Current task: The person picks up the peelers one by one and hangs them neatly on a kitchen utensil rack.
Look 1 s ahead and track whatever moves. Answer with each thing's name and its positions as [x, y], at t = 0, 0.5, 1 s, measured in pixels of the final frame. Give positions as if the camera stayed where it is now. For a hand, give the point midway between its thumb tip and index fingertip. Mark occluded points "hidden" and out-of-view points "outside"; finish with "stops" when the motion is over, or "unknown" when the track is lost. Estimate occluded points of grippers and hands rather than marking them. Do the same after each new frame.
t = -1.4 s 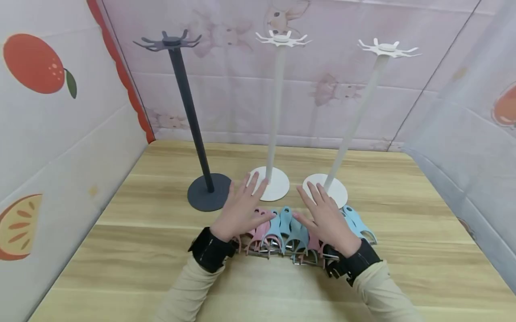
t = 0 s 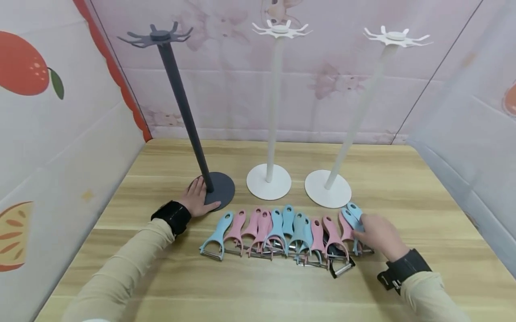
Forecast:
light blue peeler: [353, 223] [339, 205] [266, 142]
right hand: [352, 233] [335, 205] [265, 143]

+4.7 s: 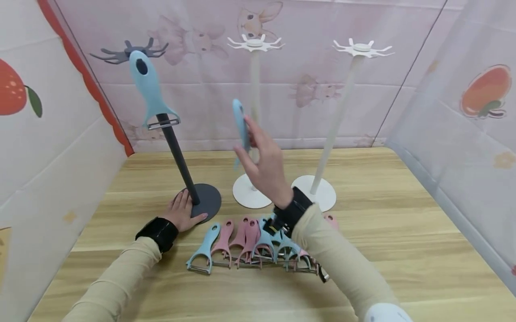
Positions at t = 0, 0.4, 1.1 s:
light blue peeler: [242, 131] [186, 82] [170, 85]
right hand: [236, 132] [180, 85] [174, 98]

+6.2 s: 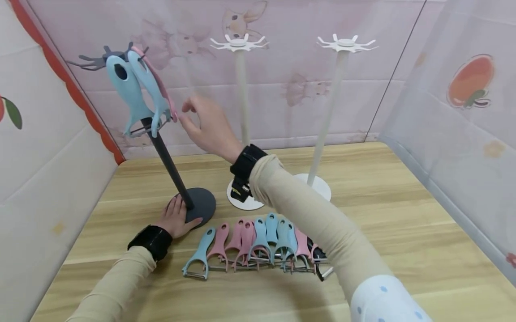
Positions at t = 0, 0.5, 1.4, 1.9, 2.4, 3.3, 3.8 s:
pink peeler: hidden [319, 240] [319, 240] [314, 234] [311, 227] [235, 158] [188, 83]
right hand: [179, 114] [228, 153] [298, 219] [307, 237] [309, 233] [233, 161] [188, 94]

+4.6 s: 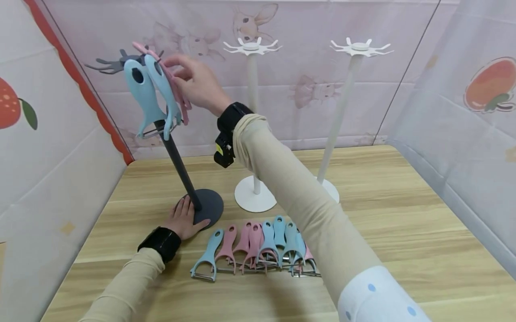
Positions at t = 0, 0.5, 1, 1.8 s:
right hand: [164, 73] [179, 89] [213, 128] [231, 185]

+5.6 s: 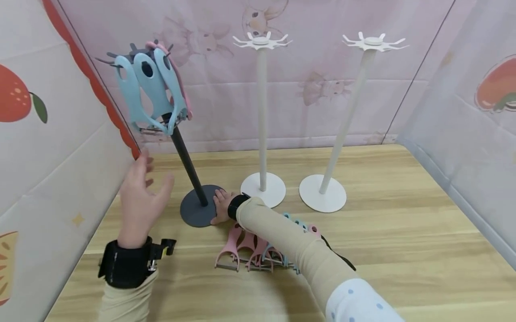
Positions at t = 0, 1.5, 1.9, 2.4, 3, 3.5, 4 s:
pink peeler: hidden [318, 252] [318, 251] [316, 247] [311, 211] [292, 93] [254, 73]
left hand: [158, 163] [239, 190] [247, 194] [253, 194] stops
right hand: [209, 208] [295, 217] [311, 238] [309, 244] [309, 214] [290, 107] [256, 83]

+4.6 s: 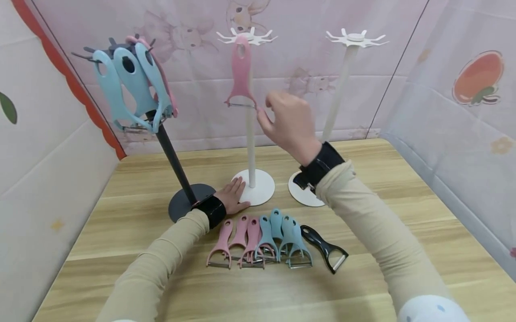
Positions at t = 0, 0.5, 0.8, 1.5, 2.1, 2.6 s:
black peeler: [324, 247] [324, 247] [324, 247] [320, 244] [314, 225] [281, 149]
right hand: [262, 109] [296, 157] [300, 199] [313, 242] [307, 223] [277, 157]

